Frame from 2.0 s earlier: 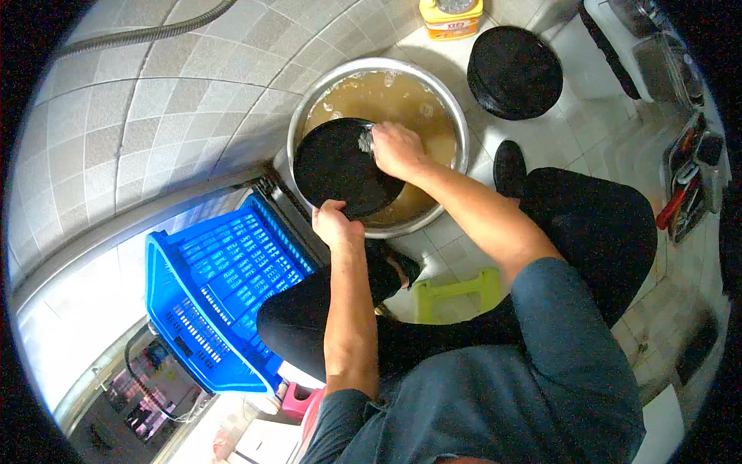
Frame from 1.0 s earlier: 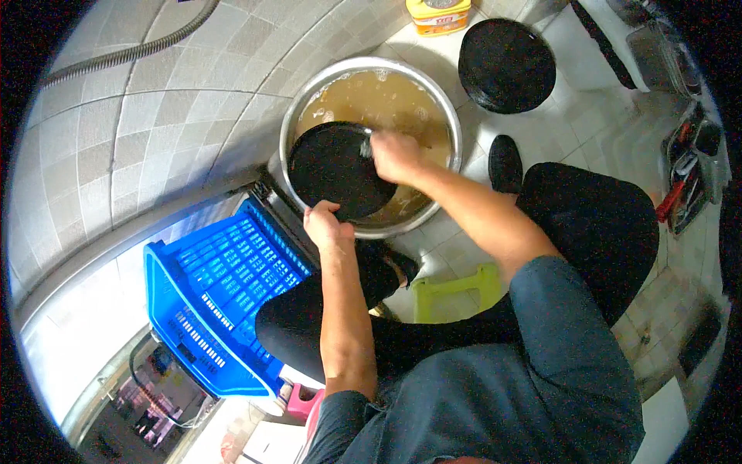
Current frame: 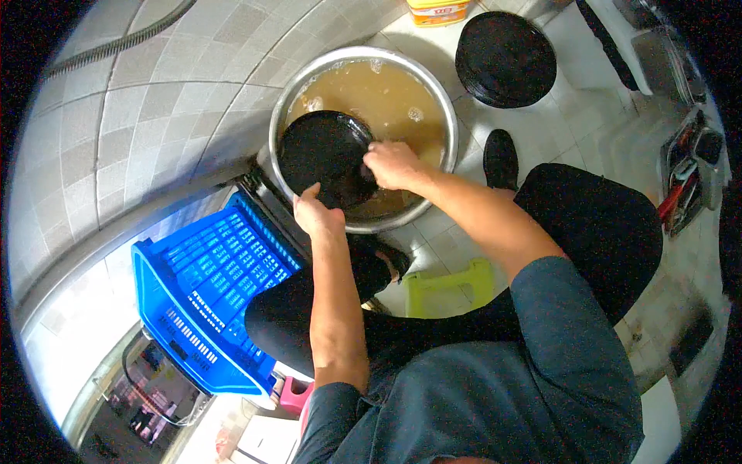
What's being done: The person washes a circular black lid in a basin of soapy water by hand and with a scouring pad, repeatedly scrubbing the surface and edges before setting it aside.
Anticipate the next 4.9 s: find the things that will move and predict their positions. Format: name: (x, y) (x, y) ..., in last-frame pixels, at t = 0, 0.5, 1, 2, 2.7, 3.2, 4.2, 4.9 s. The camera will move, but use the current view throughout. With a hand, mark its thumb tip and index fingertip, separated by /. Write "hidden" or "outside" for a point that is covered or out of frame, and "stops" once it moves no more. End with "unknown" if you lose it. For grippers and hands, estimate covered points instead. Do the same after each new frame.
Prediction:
round black pan: (328, 160) (356, 156) (346, 158) (318, 164) (328, 169) (324, 175) (328, 162) (342, 160)
steel wool scouring pad: (366, 169) (385, 122) (391, 129) (332, 145) (344, 124) (298, 132) (326, 113) (302, 155)
left hand: (316, 183)/(305, 174) (328, 171)/(339, 169) (334, 169)/(348, 179) (292, 168)/(283, 167) (296, 189)/(288, 180) (273, 161)/(279, 163) (273, 165)/(282, 162) (297, 172)/(304, 171)
right hand: (379, 170)/(377, 167) (386, 122)/(397, 109) (392, 130)/(404, 119) (338, 145)/(344, 141) (351, 130)/(361, 124) (309, 126)/(305, 108) (340, 105)/(335, 92) (320, 153)/(321, 149)

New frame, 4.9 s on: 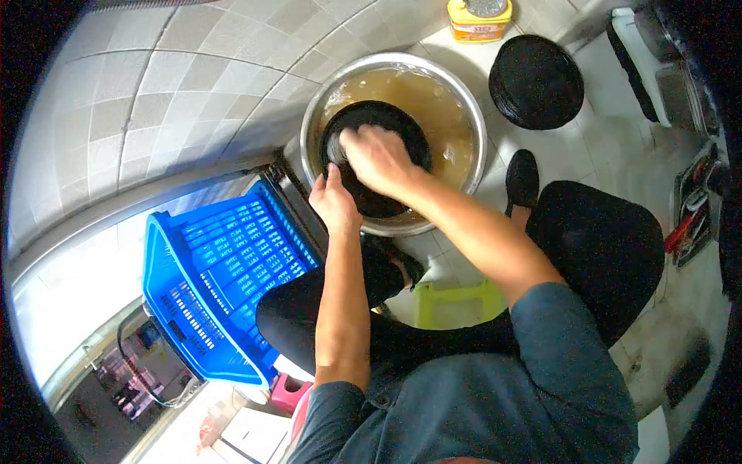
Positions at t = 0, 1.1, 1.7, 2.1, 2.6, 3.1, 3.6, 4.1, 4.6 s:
round black pan: (376, 159) (348, 151) (351, 156) (379, 163) (359, 153) (354, 149) (375, 159) (391, 159) (394, 152)
steel wool scouring pad: (337, 147) (384, 139) (370, 147) (366, 115) (393, 135) (346, 190) (420, 107) (431, 132) (432, 137)
left hand: (330, 164)/(337, 164) (313, 167)/(316, 163) (309, 166)/(321, 163) (334, 166)/(341, 170) (324, 162)/(330, 163) (306, 163)/(324, 161) (330, 172)/(341, 180) (350, 171)/(368, 185) (381, 180)/(353, 177)
right hand: (356, 148)/(357, 145) (393, 145)/(396, 144) (382, 155)/(383, 151) (382, 120)/(382, 115) (401, 146)/(403, 146) (350, 192)/(350, 187) (421, 116)/(429, 105) (424, 148)/(431, 134) (428, 149)/(431, 139)

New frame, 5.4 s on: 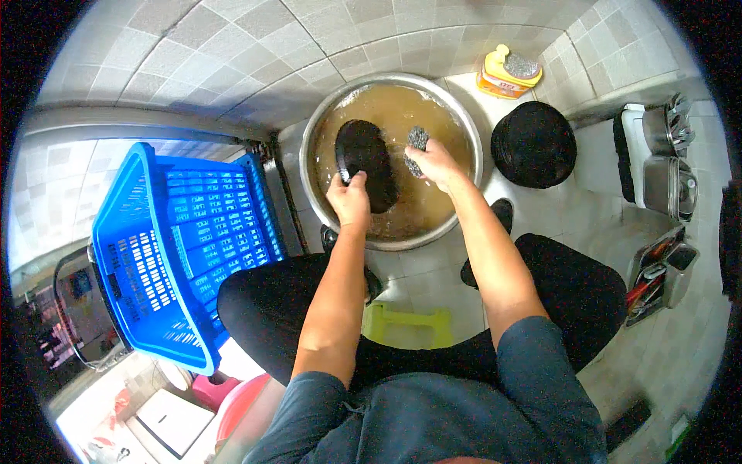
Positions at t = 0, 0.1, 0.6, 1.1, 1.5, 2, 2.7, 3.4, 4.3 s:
round black pan: (365, 165) (365, 170) (357, 184) (360, 186) (371, 189) (372, 186) (373, 188) (364, 194) (363, 195)
steel wool scouring pad: (416, 144) (411, 153) (357, 177) (343, 186) (355, 145) (363, 140) (388, 190) (362, 199) hidden
left hand: (359, 174)/(354, 169) (357, 175)/(351, 169) (354, 201)/(337, 187) (357, 200)/(342, 190) (363, 199)/(346, 192) (367, 197)/(351, 190) (358, 192)/(353, 194) (345, 191)/(358, 189) (365, 194)/(358, 195)
right hand: (399, 151)/(407, 146) (403, 161)/(421, 147) (367, 177)/(369, 170) (356, 184)/(356, 178) (361, 150)/(364, 147) (367, 142)/(370, 137) (397, 191)/(401, 184) (368, 208)/(374, 200) (391, 159)/(393, 151)

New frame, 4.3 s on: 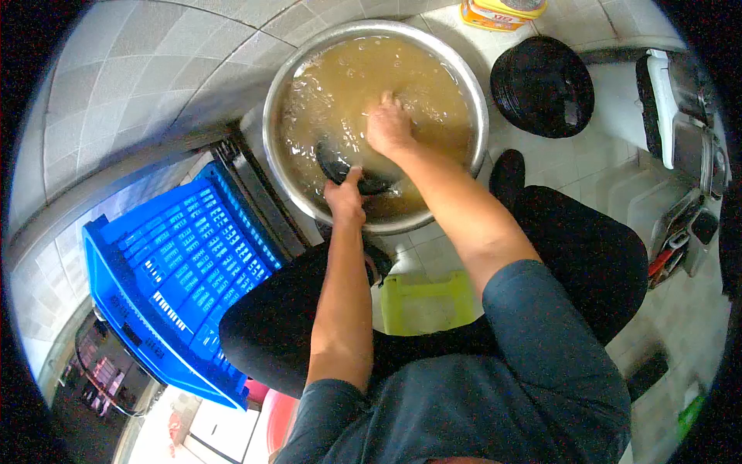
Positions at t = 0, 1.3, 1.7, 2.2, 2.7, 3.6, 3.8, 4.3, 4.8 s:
round black pan: (354, 166) (324, 142) (379, 154) (367, 160) (363, 158) (356, 150) (349, 159) (357, 141) (351, 142)
steel wool scouring pad: hidden (387, 119) (337, 106) (337, 114) (311, 136) (328, 113) (362, 112) (419, 105) (398, 119)
left hand: (355, 166)/(348, 166) (309, 181)/(291, 159) (347, 184)/(333, 164) (344, 186)/(332, 166) (339, 180)/(331, 162) (344, 177)/(328, 160) (334, 181)/(317, 165) (336, 151)/(337, 144) (326, 148)/(342, 145)
right hand: (379, 119)/(379, 109) (386, 120)/(397, 115) (348, 110)/(354, 97) (363, 117)/(367, 100) (332, 141)/(340, 113) (349, 121)/(361, 108) (371, 124)/(376, 110) (424, 108)/(436, 111) (399, 126)/(404, 126)

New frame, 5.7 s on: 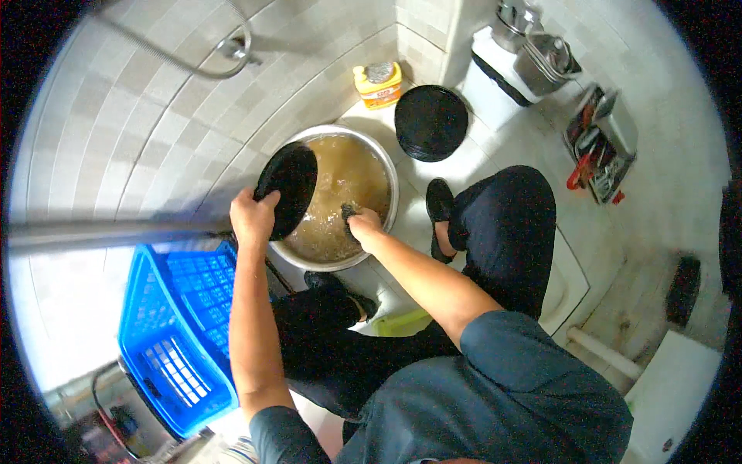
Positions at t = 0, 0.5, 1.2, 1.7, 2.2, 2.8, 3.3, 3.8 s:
round black pan: (286, 190) (274, 180) (317, 166) (412, 129) (444, 117) (429, 125) (440, 118) (440, 118)
left hand: (278, 192)/(266, 192) (273, 185)/(264, 179) (322, 205)/(319, 203) (312, 209)/(303, 206) (312, 212)/(301, 210) (317, 227)/(309, 222) (339, 218)/(327, 220) (323, 241)/(321, 244)
right hand: (353, 217)/(354, 218) (361, 200)/(367, 196) (366, 150)/(372, 153) (433, 138)/(435, 140) (463, 138)/(462, 141) (417, 146)/(422, 147) (363, 203)/(361, 185) (355, 210)/(356, 209)

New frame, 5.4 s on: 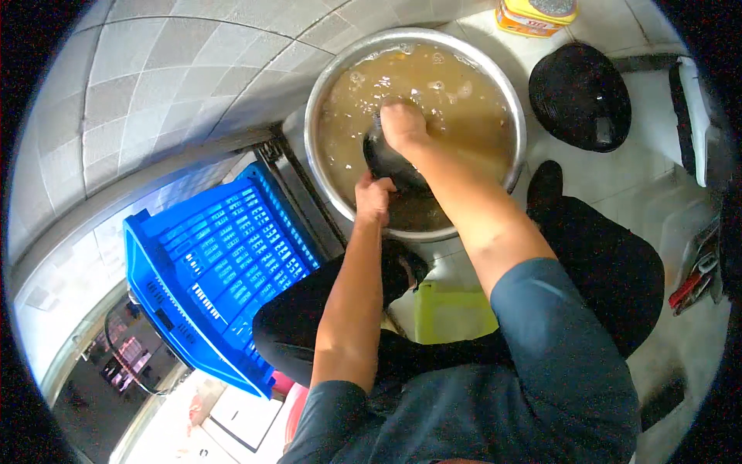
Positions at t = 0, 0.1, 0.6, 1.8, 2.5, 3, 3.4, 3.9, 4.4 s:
steel wool scouring pad: hidden hidden (393, 173) (391, 125) (346, 150) (351, 168) (344, 181) (414, 120) (376, 124)
round black pan: (397, 158) (397, 168) (383, 170) (409, 184) (412, 178) (384, 163) (395, 165) (381, 162) (397, 188)
left hand: (391, 176)/(386, 168) (391, 176)/(389, 170) (375, 170)/(381, 165) (388, 214)/(380, 197) (389, 211)/(382, 194) (371, 202)/(362, 184) (371, 202)/(367, 182) (373, 206)/(362, 183) (345, 183)/(349, 167)
right hand: (389, 117)/(391, 120) (383, 121)/(383, 116) (405, 182)/(406, 179) (404, 134)/(400, 130) (362, 160)/(369, 152) (381, 177)/(382, 175) (366, 186)/(365, 179) (420, 131)/(438, 117) (394, 129)/(391, 111)

